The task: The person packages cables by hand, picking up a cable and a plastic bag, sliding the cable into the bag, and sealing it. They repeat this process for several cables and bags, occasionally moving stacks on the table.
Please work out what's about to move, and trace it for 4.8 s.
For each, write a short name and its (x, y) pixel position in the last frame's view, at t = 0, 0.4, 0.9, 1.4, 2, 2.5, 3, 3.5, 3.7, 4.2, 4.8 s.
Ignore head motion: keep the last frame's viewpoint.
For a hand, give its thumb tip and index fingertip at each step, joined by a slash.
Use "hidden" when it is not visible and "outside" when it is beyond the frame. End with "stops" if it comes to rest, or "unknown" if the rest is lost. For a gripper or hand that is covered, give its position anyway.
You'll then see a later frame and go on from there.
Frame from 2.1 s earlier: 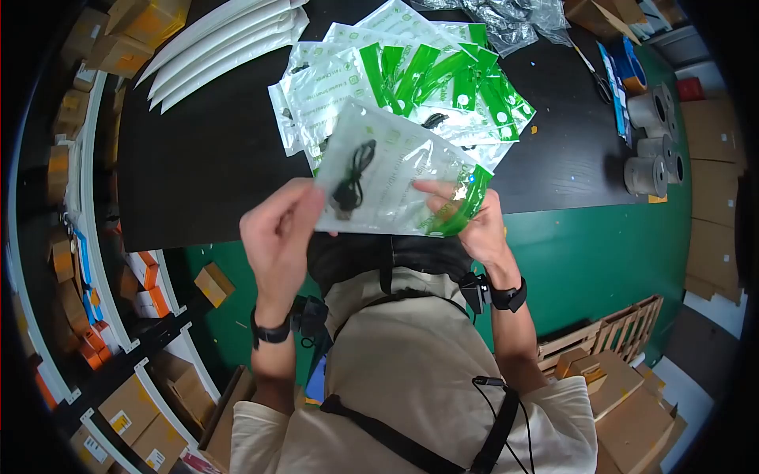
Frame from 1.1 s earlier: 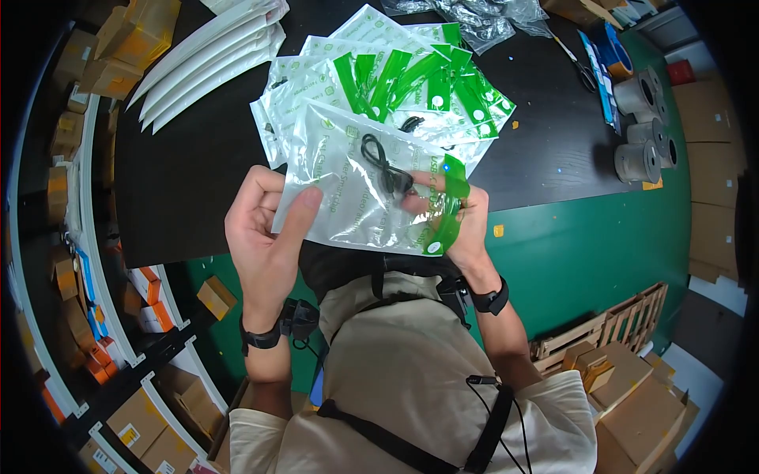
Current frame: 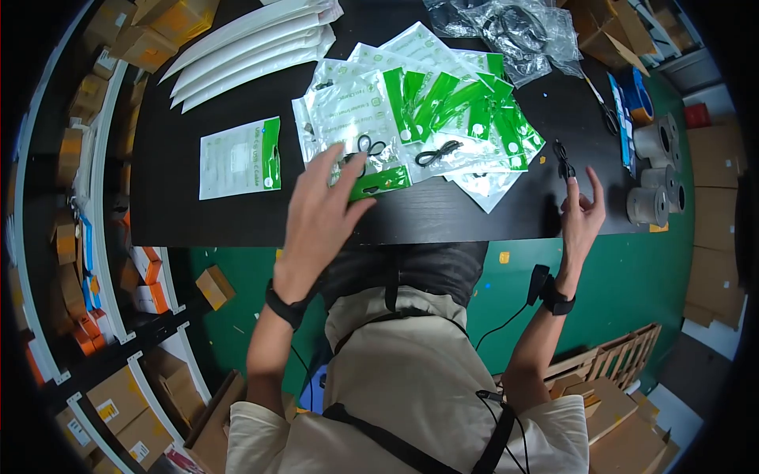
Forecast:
green-topped plastic bag: (356, 133) (358, 137) (354, 156) (393, 188) (356, 187) (226, 151) (236, 152) stops
coiled black USB cable: (365, 150) (372, 166) (375, 172) (395, 189) (430, 211) (564, 168) (562, 164) hidden hidden hidden hidden
green-topped plastic bag: hidden hidden (354, 112) (354, 112) (354, 112) (354, 112) (354, 112) (365, 159) (376, 187) (367, 207) (356, 179)
coiled black USB cable: hidden hidden hidden (323, 130) (323, 130) (323, 130) (323, 130) (358, 197) (356, 219) (343, 202) (327, 182)
left hand: (365, 198)/(356, 162) (373, 207)/(369, 177) (378, 204)/(376, 189) (429, 246)/(436, 235) (292, 185)/(299, 188) (183, 164)/(187, 164) (297, 156)/(284, 125) (378, 228)/(368, 192) (382, 247)/(372, 220) (377, 231)/(357, 212) (381, 223)/(374, 218)
right hand: (571, 180)/(575, 171) (436, 224)/(428, 207) (406, 232)/(400, 204) (413, 213)/(409, 195) (449, 218)/(443, 209) (576, 169)/(576, 163) (583, 175)/(595, 163) (427, 233)/(419, 207) (419, 219)/(419, 184) (428, 213)/(437, 187) (409, 209)/(423, 192)

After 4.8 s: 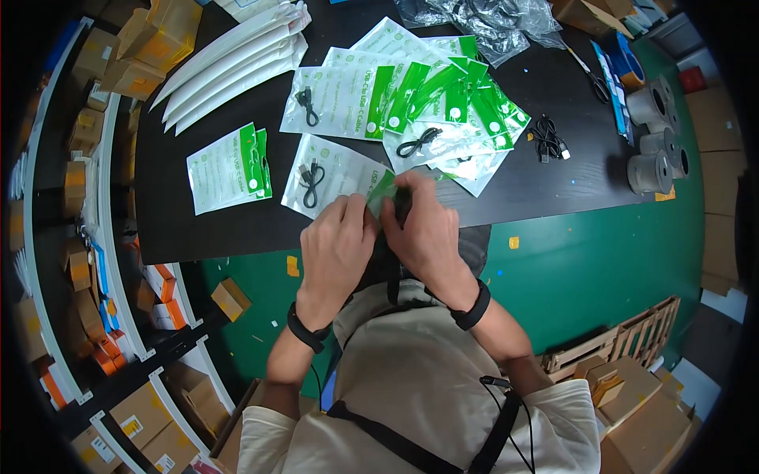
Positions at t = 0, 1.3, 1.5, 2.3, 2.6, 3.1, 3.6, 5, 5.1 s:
green-topped plastic bag: (338, 178) (375, 170) (359, 171) (361, 161) (351, 164) (232, 153) (203, 166) stops
coiled black USB cable: (311, 184) (350, 170) (339, 177) (358, 189) (367, 196) (475, 175) (549, 142) hidden hidden
green-topped plastic bag: (338, 102) (338, 102) (338, 102) (338, 102) (338, 102) (338, 102) (338, 102) (332, 103) (340, 121)
coiled black USB cable: (307, 107) (307, 107) (307, 107) (307, 107) (307, 107) (307, 107) (307, 107) (309, 113) (317, 127)
left hand: (365, 218)/(357, 213) (298, 182)/(301, 177) (276, 176)/(282, 173) (280, 160)/(283, 160) (269, 162)/(275, 165) (176, 184)/(183, 181) (174, 188)/(176, 186) (367, 138)/(356, 139) (373, 161)/(364, 161)
right hand: (390, 201)/(400, 183) (383, 206)/(395, 154) (372, 223)/(402, 151) (375, 221)/(386, 164) (385, 218)/(391, 198) (475, 190)/(481, 183) (563, 144)/(568, 146) (415, 175)/(408, 156) (400, 178)/(391, 161)

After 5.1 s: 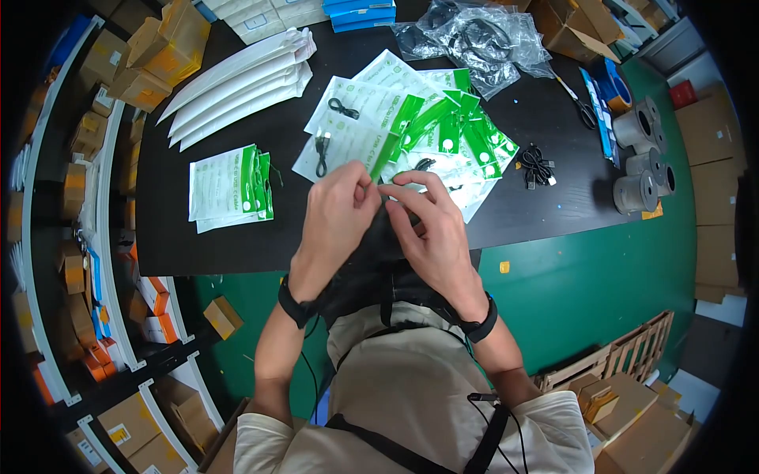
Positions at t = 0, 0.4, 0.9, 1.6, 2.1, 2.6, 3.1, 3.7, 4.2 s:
green-topped plastic bag: (344, 152) (371, 186) (383, 196) (356, 193) (359, 192) (317, 178) (215, 184) stops
coiled black USB cable: (321, 155) (345, 179) (346, 190) (346, 197) (365, 210) (370, 220) (535, 154) hidden hidden
left hand: (372, 189)/(363, 189) (403, 246)/(401, 241) (292, 176)/(280, 172) (293, 166)/(294, 169) (310, 172)/(303, 176) (251, 168)/(256, 178) (172, 196)/(177, 200) (400, 145)/(380, 130) (399, 137)/(386, 129)
right hand: (396, 206)/(388, 190) (387, 222)/(386, 192) (393, 238)/(407, 187) (371, 258)/(401, 178) (373, 235)/(396, 176) (382, 232)/(382, 211) (537, 161)/(541, 156) (506, 188)/(512, 176) (491, 201)/(485, 195)

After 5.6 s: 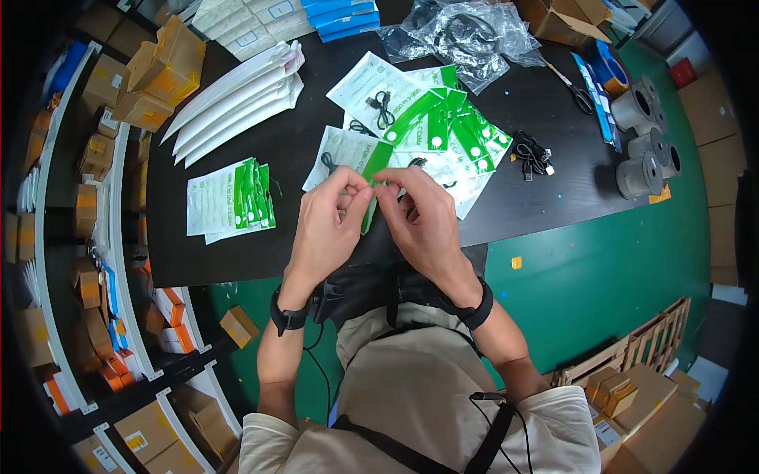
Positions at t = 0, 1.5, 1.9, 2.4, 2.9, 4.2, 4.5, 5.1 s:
green-topped plastic bag: (346, 166) (372, 187) (352, 179) (348, 177) (338, 175) (207, 197) stops
coiled black USB cable: (330, 164) (329, 195) (322, 190) (335, 203) (346, 196) hidden hidden hidden
green-topped plastic bag: (379, 98) (379, 98) (379, 98) (379, 98) (379, 98) (379, 98) (360, 92) (373, 86)
coiled black USB cable: (381, 109) (381, 109) (381, 109) (381, 109) (381, 109) (381, 109) (376, 101) (372, 96)
left hand: (367, 195)/(363, 197) (284, 196)/(273, 193) (278, 185)/(282, 187) (264, 187)/(266, 180) (265, 179)/(265, 170) (241, 186)/(238, 176) (399, 138)/(385, 126) (401, 120)/(396, 118)
right hand: (381, 194)/(382, 178) (390, 211)/(389, 183) (374, 233)/(378, 184) (362, 236)/(383, 172) (374, 220)/(379, 191) (559, 154)/(564, 143) (506, 166)/(505, 155) (461, 173)/(454, 163)

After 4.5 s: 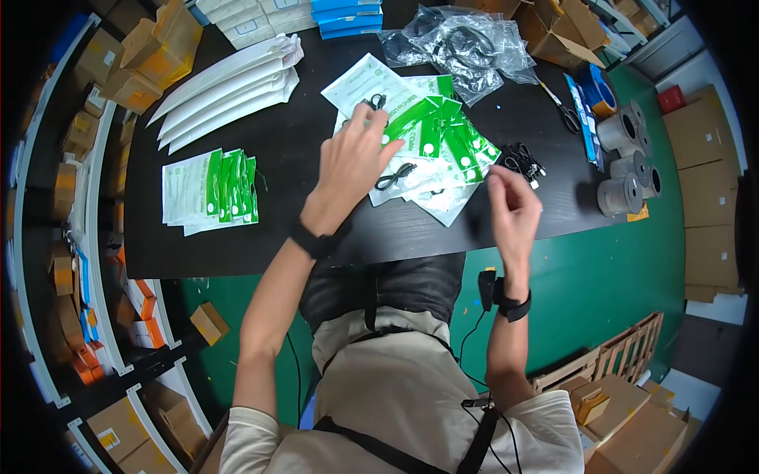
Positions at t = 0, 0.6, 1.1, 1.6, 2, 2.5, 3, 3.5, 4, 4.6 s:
green-topped plastic bag: (370, 92) (375, 89) (359, 157) (345, 180) (337, 198) (180, 179) (189, 186) stops
coiled black USB cable: (375, 103) (373, 97) (344, 174) (341, 198) (341, 222) (517, 152) hidden hidden hidden hidden
green-topped plastic bag: (395, 122) (395, 122) (395, 122) (395, 122) (395, 122) (395, 122) (395, 122) (396, 121) (375, 191) (337, 205)
coiled black USB cable: (357, 130) (357, 130) (357, 130) (357, 130) (357, 130) (357, 130) (357, 130) (353, 130) (338, 197) (313, 225)
left hand: (395, 142)/(382, 129) (397, 124)/(392, 122) (378, 209)/(376, 208) (374, 247)/(378, 228) (265, 189)/(267, 189) (140, 196)/(148, 198) (179, 171)/(173, 166) (422, 161)/(417, 132) (382, 238)/(385, 228) (376, 245)/(363, 234)
right hand: (496, 178)/(495, 167) (454, 181)/(448, 172) (378, 202)/(376, 182) (364, 222)/(361, 202) (373, 230)/(365, 220) (525, 169)/(524, 158) (546, 163)/(552, 151) (448, 199)/(448, 180) (420, 213)/(427, 187) (391, 218)/(396, 199)

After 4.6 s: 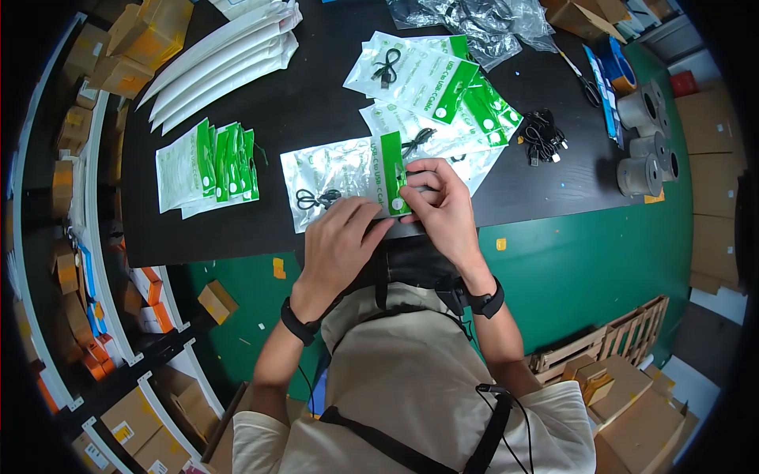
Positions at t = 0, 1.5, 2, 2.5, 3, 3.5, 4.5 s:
green-topped plastic bag: (344, 178) (360, 171) (394, 161) (380, 144) (351, 141) (320, 140) (184, 162)
coiled black USB cable: (318, 199) (325, 173) (347, 171) (364, 173) (347, 179) (362, 177) (539, 121)
left hand: (388, 221)/(375, 210) (395, 240)/(396, 232) (314, 162)/(314, 159) (284, 157)/(287, 161) (251, 149)/(259, 152) (226, 155)/(237, 158) (179, 161)/(178, 150)
right hand: (405, 191)/(410, 170) (386, 218)/(372, 184) (397, 220)/(404, 176) (392, 202)/(403, 162) (373, 221)/(377, 167) (375, 204)/(368, 181) (560, 122)/(563, 113)

